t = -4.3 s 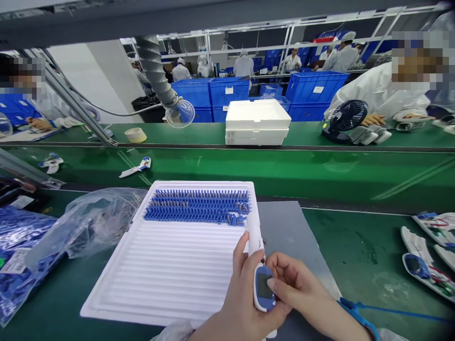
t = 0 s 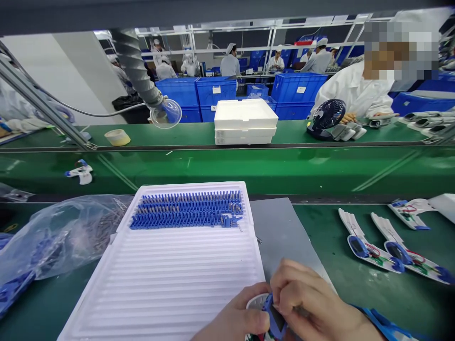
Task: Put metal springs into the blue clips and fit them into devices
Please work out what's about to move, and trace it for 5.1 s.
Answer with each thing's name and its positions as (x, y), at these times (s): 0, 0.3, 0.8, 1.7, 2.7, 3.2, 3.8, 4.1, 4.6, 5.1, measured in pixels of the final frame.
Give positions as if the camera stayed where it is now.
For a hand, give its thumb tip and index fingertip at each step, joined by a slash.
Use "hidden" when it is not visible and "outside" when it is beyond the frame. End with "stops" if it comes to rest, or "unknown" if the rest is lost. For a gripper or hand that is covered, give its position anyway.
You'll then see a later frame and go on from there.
white device shell with blue display: (269, 314) (265, 298) (267, 300) (256, 303) (249, 304) (264, 289) (328, 217) stops
left hand: (271, 324)/(285, 298) (263, 329)/(275, 278) outside/(256, 259) (276, 327)/(248, 255) (238, 285)/(254, 264) (245, 276)/(254, 258) (262, 280)/(263, 275) (260, 276)/(261, 272) (256, 271)/(257, 272) (240, 270)/(242, 266)
right hand: (283, 305)/(287, 323) (294, 308)/(295, 318) (278, 301)/(264, 281) (262, 313)/(261, 300) (268, 288)/(253, 279) (292, 277)/(277, 266) (268, 238)/(261, 234) (269, 243)/(257, 240) (274, 259)/(267, 264) (238, 263)/(238, 274)

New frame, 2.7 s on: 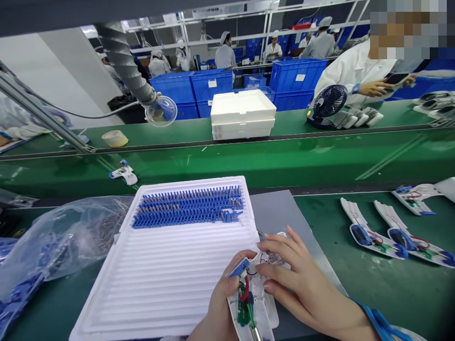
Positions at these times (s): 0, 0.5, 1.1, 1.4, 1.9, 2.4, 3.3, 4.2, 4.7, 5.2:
white device shell with blue display: (252, 296) (266, 281) (330, 207) (330, 207) (330, 207) (330, 207) (330, 207) (330, 207) hidden hidden
bunch of small metal springs: hidden hidden hidden hidden hidden (231, 266) (183, 201) (158, 192) (146, 190) (140, 188)
left hand: (239, 278)/(255, 258) (246, 270)/(256, 251) (263, 273)/(265, 267) (261, 269)/(263, 265) (257, 264)/(259, 264) (241, 263)/(243, 259) (184, 204)/(192, 210) (153, 190)/(158, 190) (142, 188)/(146, 185) (137, 188)/(140, 184)
right hand: (270, 280)/(255, 272) (294, 268)/(278, 258) (269, 231)/(263, 227) (270, 236)/(259, 233) (276, 251)/(269, 256) (237, 258)/(238, 268) (179, 195)/(182, 191) (168, 189)/(173, 187) (179, 189)/(174, 191) (170, 195)/(172, 196)

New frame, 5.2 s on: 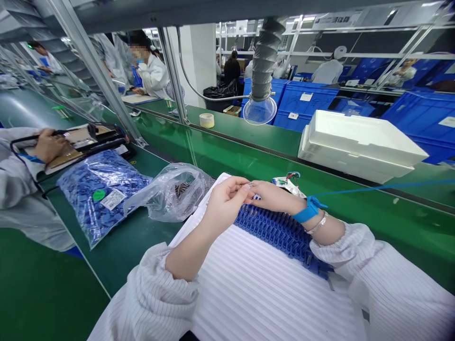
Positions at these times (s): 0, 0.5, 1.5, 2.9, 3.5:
bunch of small metal springs: (250, 188) (250, 189) (249, 193) (261, 200) (259, 202)
left hand: (248, 187)/(251, 184) (250, 189)/(253, 186) (253, 194)/(256, 191) (262, 198)/(262, 208) (259, 202)/(264, 200)

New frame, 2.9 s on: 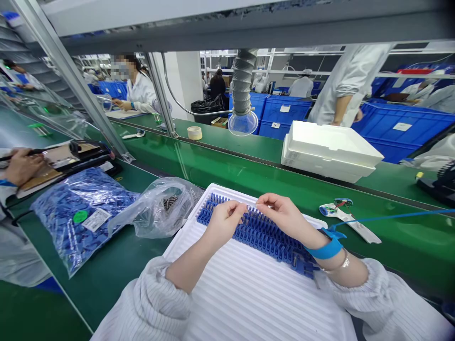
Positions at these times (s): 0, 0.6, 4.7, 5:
bunch of small metal springs: (245, 207) (243, 209) outside (309, 334)
left hand: (245, 205)/(247, 214) (244, 209)/(248, 207) outside (340, 308)/(320, 310)
right hand: (255, 207)/(254, 210) (251, 217)/(252, 219) outside/(347, 338) (331, 316)/(323, 311)

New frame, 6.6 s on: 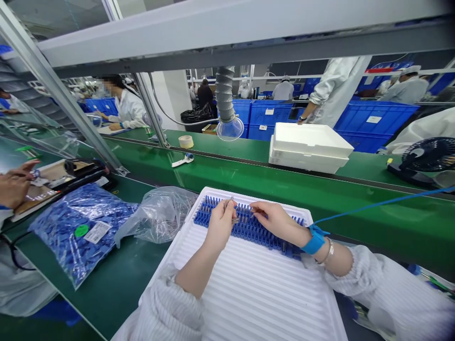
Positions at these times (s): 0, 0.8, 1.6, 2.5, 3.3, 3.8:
bunch of small metal springs: (232, 208) (237, 211) (243, 219) (242, 216) (244, 216) (246, 219)
left hand: (233, 200)/(236, 205) (237, 204)/(242, 208) (246, 210)/(248, 219) (244, 207)/(248, 211) (247, 212)/(250, 218) (250, 213)/(248, 227)
right hand: (257, 213)/(248, 209) (251, 218)/(245, 219) (254, 212)/(254, 214) (258, 221)/(255, 224) (252, 211)/(249, 214) (254, 215)/(254, 213)

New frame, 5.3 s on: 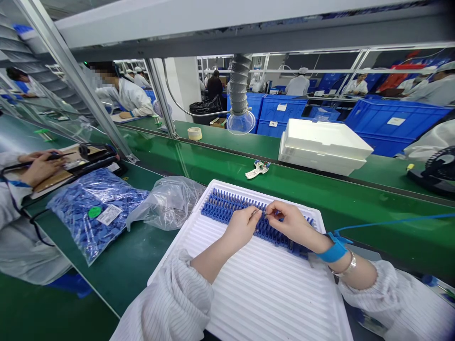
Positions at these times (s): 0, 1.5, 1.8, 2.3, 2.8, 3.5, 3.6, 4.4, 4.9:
bunch of small metal springs: (255, 215) (256, 216) (256, 216) (256, 218) (261, 227) (267, 228) (266, 227) (259, 217) (258, 217)
left hand: (260, 212)/(258, 223) (260, 209)/(264, 212) (260, 210)/(263, 212) (261, 207)/(264, 212) (267, 210)/(264, 222) (272, 213)/(269, 232) (270, 211)/(268, 232) (263, 206)/(263, 224) (264, 206)/(263, 224)
right hand: (270, 217)/(267, 217) (273, 219)/(269, 220) (272, 219)/(268, 221) (261, 221)/(261, 223) (267, 223)/(266, 225) (278, 227)/(275, 232) (279, 226)/(276, 232) (275, 220)/(270, 224) (283, 214)/(277, 215)

